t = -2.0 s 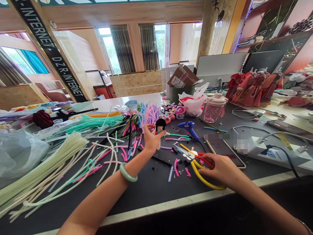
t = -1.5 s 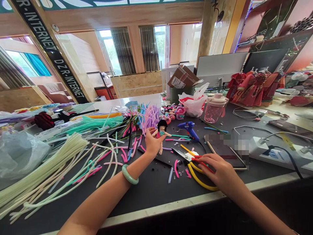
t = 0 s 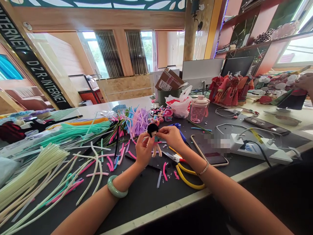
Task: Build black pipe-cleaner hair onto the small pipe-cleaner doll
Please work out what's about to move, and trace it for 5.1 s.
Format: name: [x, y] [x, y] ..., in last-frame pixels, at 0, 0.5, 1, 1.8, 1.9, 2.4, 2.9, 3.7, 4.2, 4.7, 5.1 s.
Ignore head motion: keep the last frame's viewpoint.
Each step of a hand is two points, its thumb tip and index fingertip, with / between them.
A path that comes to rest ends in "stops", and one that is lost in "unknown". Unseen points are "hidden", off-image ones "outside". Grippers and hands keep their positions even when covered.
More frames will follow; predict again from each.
pipe-cleaner doll with black hair: [154, 136] [155, 138] [156, 140] [155, 143] [156, 143] [158, 145] [157, 147] [155, 147] [154, 151] [150, 144] [151, 143]
left hand: [154, 138]/[150, 137] [153, 137]/[152, 136] [154, 137]/[154, 137] [156, 136]/[154, 139] [155, 136]/[155, 140] [159, 139]/[158, 141] [156, 138]/[157, 148] [154, 139]/[157, 147] [157, 145]/[161, 151] [155, 138]/[150, 140] [155, 140]/[150, 142]
right hand: [155, 134]/[156, 136] [156, 135]/[156, 137] [157, 140]/[156, 142] [167, 137]/[162, 137] [166, 134]/[164, 133] [156, 139]/[160, 132] [157, 140]/[156, 129] [158, 140]/[158, 138] [158, 140]/[154, 140] [167, 140]/[160, 141] [158, 135]/[155, 133]

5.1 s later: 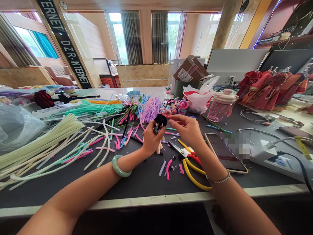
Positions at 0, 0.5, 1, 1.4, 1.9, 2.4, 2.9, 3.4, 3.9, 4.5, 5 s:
blue hot glue gun: [191, 118] [191, 118] [191, 118] [191, 118] [191, 118] [191, 118] [190, 122] [196, 111] [188, 116] stops
left hand: [165, 128]/[159, 129] [168, 132]/[161, 131] [168, 131]/[161, 131] [169, 131]/[161, 131] [169, 131]/[162, 132] [161, 123]/[154, 117] [162, 123]/[157, 122] [163, 121]/[157, 125] [165, 123]/[160, 125] [165, 123]/[161, 125] [166, 124]/[163, 125]
right hand: [169, 122]/[166, 120] [165, 125]/[162, 120] [164, 125]/[162, 119] [166, 126]/[162, 118] [166, 125]/[163, 118] [196, 129]/[199, 131] [187, 129]/[190, 130] [197, 113]/[195, 119] [188, 117]/[186, 125] [185, 119]/[186, 127] [187, 118]/[187, 127]

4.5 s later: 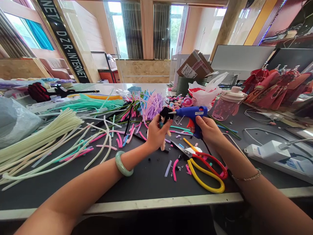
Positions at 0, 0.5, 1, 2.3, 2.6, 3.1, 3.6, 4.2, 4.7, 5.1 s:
blue hot glue gun: [194, 115] [197, 114] [197, 115] [197, 120] [196, 121] [196, 121] [196, 121] [197, 121] stops
left hand: [172, 120]/[167, 122] [173, 122]/[169, 122] [173, 122]/[169, 123] [167, 130]/[165, 129] [167, 131]/[166, 130] stops
right hand: [195, 116]/[193, 125] [197, 116]/[195, 125] [198, 117]/[195, 125] [197, 122]/[200, 132] stops

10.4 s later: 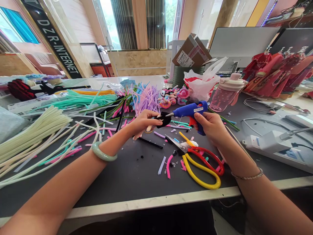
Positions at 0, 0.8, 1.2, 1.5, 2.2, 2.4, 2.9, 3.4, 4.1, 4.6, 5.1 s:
right hand: [192, 112]/[196, 125] [196, 111]/[198, 123] [199, 111]/[198, 122] [197, 112]/[197, 124] stops

